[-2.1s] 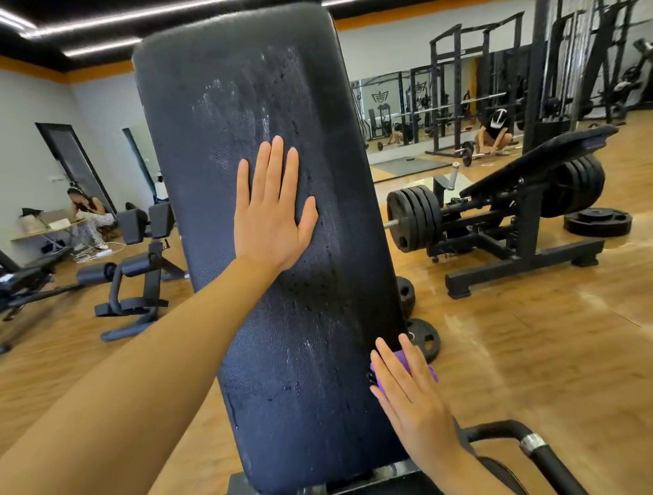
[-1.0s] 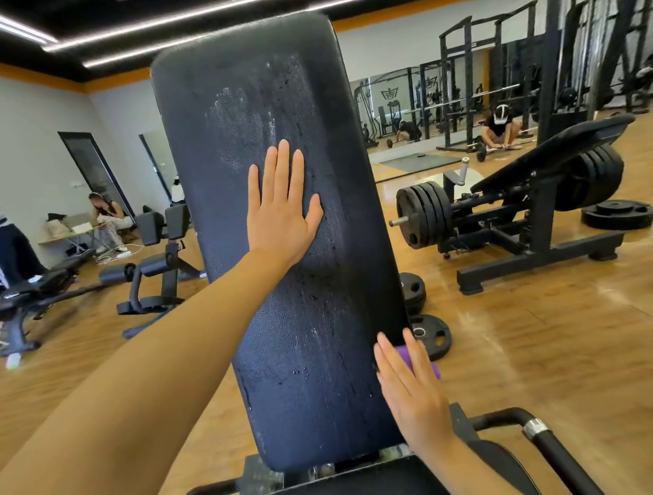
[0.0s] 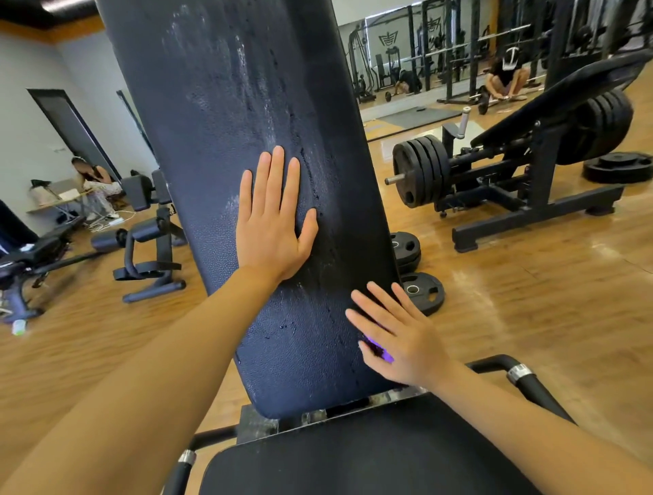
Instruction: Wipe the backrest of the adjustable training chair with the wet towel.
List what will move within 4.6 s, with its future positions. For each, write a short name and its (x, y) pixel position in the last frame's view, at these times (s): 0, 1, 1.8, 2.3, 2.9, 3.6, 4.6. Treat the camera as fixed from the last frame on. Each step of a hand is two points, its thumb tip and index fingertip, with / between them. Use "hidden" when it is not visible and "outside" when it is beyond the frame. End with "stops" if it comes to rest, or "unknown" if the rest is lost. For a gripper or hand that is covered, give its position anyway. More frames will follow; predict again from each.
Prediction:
purple and black wiping towel: (384, 347) (366, 367) (378, 326) (378, 315) (363, 307) (350, 196) (323, 177)
left hand: (311, 203)/(290, 157) (313, 204)/(292, 160) (311, 206)/(292, 160) (310, 206)/(291, 160) (309, 206)/(291, 160) (296, 203)/(284, 162) (289, 205)/(279, 165)
right hand: (363, 332)/(350, 307) (330, 373)/(304, 364) (347, 320)/(338, 295) (345, 306)/(335, 280) (327, 297)/(329, 263) (333, 193)/(352, 155) (310, 178)/(313, 136)

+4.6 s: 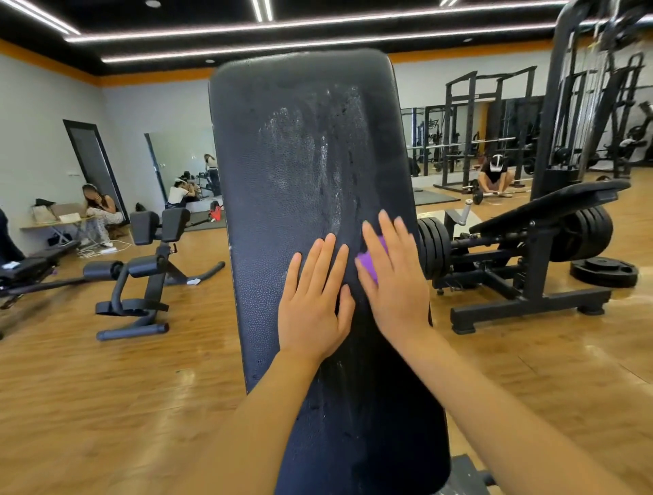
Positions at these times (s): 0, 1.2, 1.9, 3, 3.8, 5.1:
purple and black wiping towel: (377, 261) (387, 274) (360, 199) (369, 132) (358, 165) (313, 108)
left hand: (342, 282)/(337, 244) (340, 278)/(326, 240) (343, 280)/(328, 241) (318, 237)/(309, 191) (318, 236)/(310, 192) (321, 242)/(312, 197)
right hand: (365, 260)/(372, 223) (362, 265)/(347, 243) (342, 186)/(342, 159) (358, 117)/(365, 92) (341, 157)/(344, 125) (290, 101)/(282, 81)

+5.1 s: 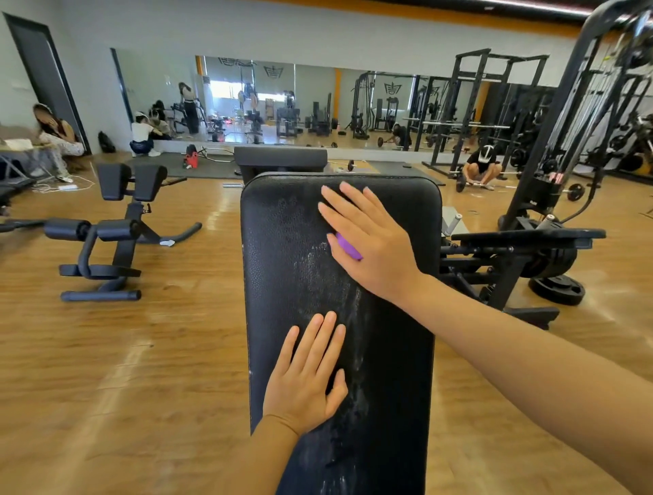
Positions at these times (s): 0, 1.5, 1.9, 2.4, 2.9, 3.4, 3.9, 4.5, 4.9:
purple and black wiping towel: (354, 242) (417, 271) (295, 214) (379, 252) (360, 246) (300, 220) (263, 218) (335, 255) (347, 274)
left hand: (339, 363)/(336, 319) (336, 364)/(335, 319) (317, 331)/(310, 291) (313, 329)/(302, 284) stops
right hand: (330, 229)/(323, 202) (391, 260)/(380, 231) (274, 204)/(259, 174) (356, 243)/(343, 208) (332, 247)/(322, 219) (274, 240)/(253, 210) (243, 207)/(235, 193) (312, 261)/(312, 225) (332, 292)/(337, 236)

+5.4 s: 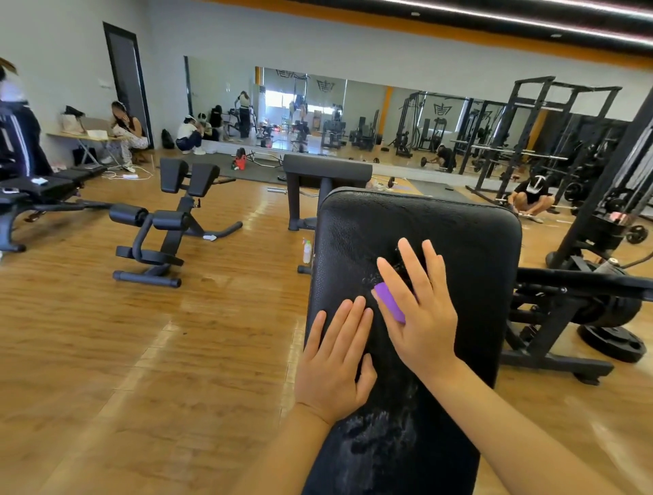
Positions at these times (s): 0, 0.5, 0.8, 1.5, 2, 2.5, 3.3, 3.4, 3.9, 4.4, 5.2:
purple and black wiping towel: (396, 299) (390, 280) (393, 274) (415, 282) (352, 255) (375, 286) (374, 295) (332, 240) (410, 368) (351, 291) (370, 337)
left hand: (365, 347)/(363, 303) (361, 345)/(358, 302) (361, 346)/(359, 303) (358, 344)/(359, 304) (352, 340)/(340, 297) (351, 343)/(333, 301) (348, 347)/(328, 304) (349, 347)/(327, 305) (344, 359)/(324, 313) (342, 362)/(325, 316) (342, 365)/(323, 318)
right hand: (377, 284)/(385, 253) (375, 274)/(375, 240) (378, 266)/(385, 229) (400, 278)/(409, 248) (350, 259)/(340, 231) (371, 289)/(361, 260) (368, 286)/(362, 260) (334, 234)/(320, 210) (388, 359)/(387, 333) (339, 276)/(334, 254) (359, 323)/(349, 302)

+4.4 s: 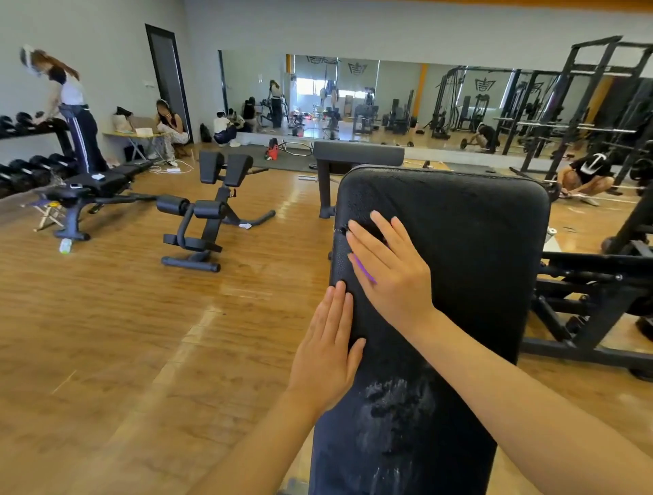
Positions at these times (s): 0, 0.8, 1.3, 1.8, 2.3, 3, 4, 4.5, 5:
purple and black wiping towel: (369, 264) (388, 308) (414, 307) (432, 315) (423, 371) (422, 384) (429, 426) (406, 451) outside
left hand: (361, 332)/(345, 288) (362, 335)/(344, 291) (362, 336)/(358, 294) (377, 341)/(361, 294) (380, 339)/(363, 296) (378, 352)/(373, 313) (392, 365)/(395, 325) (398, 366)/(392, 325) (408, 384)/(393, 330)
right hand: (358, 250)/(353, 229) (377, 295)/(368, 276) (401, 293)/(409, 272) (427, 296)/(440, 275) (413, 355)/(421, 329) (412, 377)/(427, 347) (416, 412)/(424, 390) (397, 437)/(404, 412) outside/(365, 493)

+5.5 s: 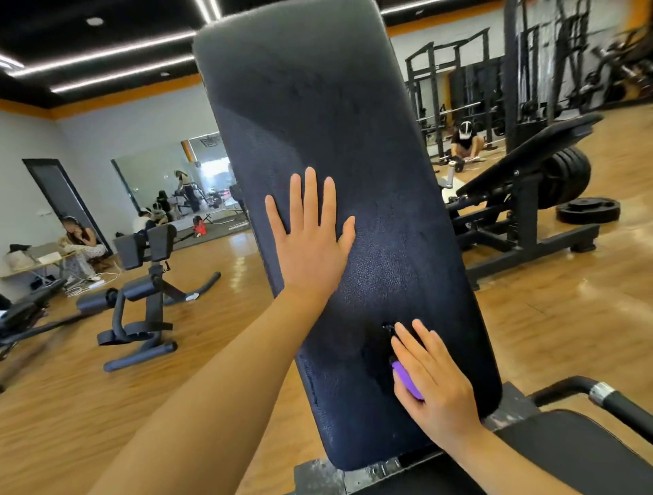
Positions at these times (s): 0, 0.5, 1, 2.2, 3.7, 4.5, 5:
purple and black wiping towel: (410, 374) (424, 394) (389, 443) (378, 372) (355, 414) (380, 288) (363, 325)
left hand: (344, 216)/(321, 181) (347, 284)/(333, 242) (343, 290)/(330, 247) (339, 293)/(332, 248) (332, 304)/(334, 255) (317, 367)/(293, 325) (344, 401)/(310, 366)
right hand: (398, 363)/(395, 337) (405, 388)/(404, 354) (378, 444)/(352, 419) (361, 363)/(353, 336) (338, 406)/(331, 376) (365, 290)/(369, 258) (347, 323)/(330, 293)

